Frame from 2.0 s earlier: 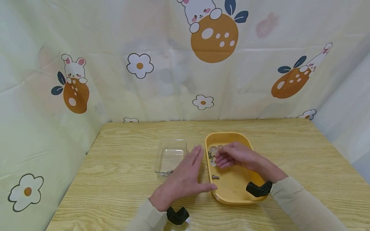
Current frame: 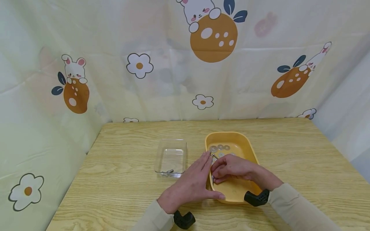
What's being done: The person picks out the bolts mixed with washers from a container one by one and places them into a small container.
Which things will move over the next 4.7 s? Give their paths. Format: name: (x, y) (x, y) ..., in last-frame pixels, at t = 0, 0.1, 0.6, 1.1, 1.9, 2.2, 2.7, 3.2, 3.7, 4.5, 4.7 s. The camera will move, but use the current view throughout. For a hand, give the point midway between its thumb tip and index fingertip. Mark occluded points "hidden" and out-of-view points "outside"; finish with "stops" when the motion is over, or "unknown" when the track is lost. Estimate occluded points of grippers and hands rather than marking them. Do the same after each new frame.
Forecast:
thick silver bolt: (213, 180) (213, 180) (216, 179) (219, 177) hidden hidden (217, 163) (221, 161) (219, 159) (208, 155) (204, 155)
right hand: (218, 172) (217, 172) (217, 173) (218, 171) (220, 165) (220, 163) (221, 160) (222, 156) (219, 154) (209, 151) (205, 150)

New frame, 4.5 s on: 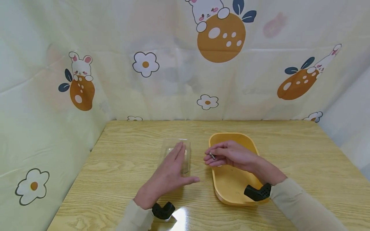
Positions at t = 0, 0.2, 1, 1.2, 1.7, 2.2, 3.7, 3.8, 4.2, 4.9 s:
thick silver bolt: (212, 156) (208, 155) (190, 153) (187, 153) (182, 153) hidden (180, 168) stops
left hand: (198, 158) (192, 157) (180, 155) stops
right hand: (213, 151) (210, 151) (192, 149) (189, 149) (183, 150) (185, 155) (187, 149) (188, 148) (197, 144) (212, 140)

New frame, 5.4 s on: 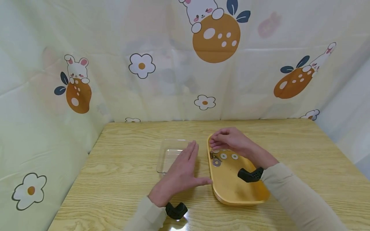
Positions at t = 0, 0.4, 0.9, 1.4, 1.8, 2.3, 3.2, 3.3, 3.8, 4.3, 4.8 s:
left hand: (210, 160) (219, 164) (223, 168) unknown
right hand: (217, 137) (220, 142) (222, 148) (220, 153) (220, 154) (219, 153) (218, 149) stops

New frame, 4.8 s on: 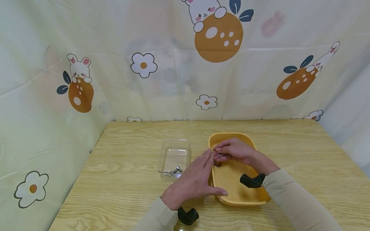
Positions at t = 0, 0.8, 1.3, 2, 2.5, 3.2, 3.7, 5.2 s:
thin silver bolt: (219, 155) (220, 154) (219, 151) (213, 146) (205, 147) (187, 150) (173, 151) (169, 168)
right hand: (221, 149) (222, 148) (221, 145) (215, 139) (206, 141) (189, 145) (179, 150) (177, 157)

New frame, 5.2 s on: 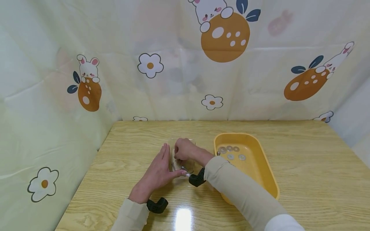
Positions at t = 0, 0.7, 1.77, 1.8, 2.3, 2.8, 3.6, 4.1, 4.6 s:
right hand: (182, 156) (183, 151) (194, 147) (195, 147) (205, 144) (216, 143) (227, 145) (228, 151) (224, 151)

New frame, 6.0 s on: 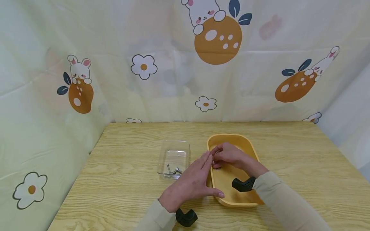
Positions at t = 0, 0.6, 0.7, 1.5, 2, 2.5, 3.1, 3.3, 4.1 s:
short dark metal bolt: hidden hidden hidden (212, 153) (212, 153) (212, 153) (220, 152) (221, 151) (209, 148)
right hand: (215, 156) (215, 156) (215, 157) (218, 153) (218, 152) (218, 151) (220, 147) (219, 145) (208, 143)

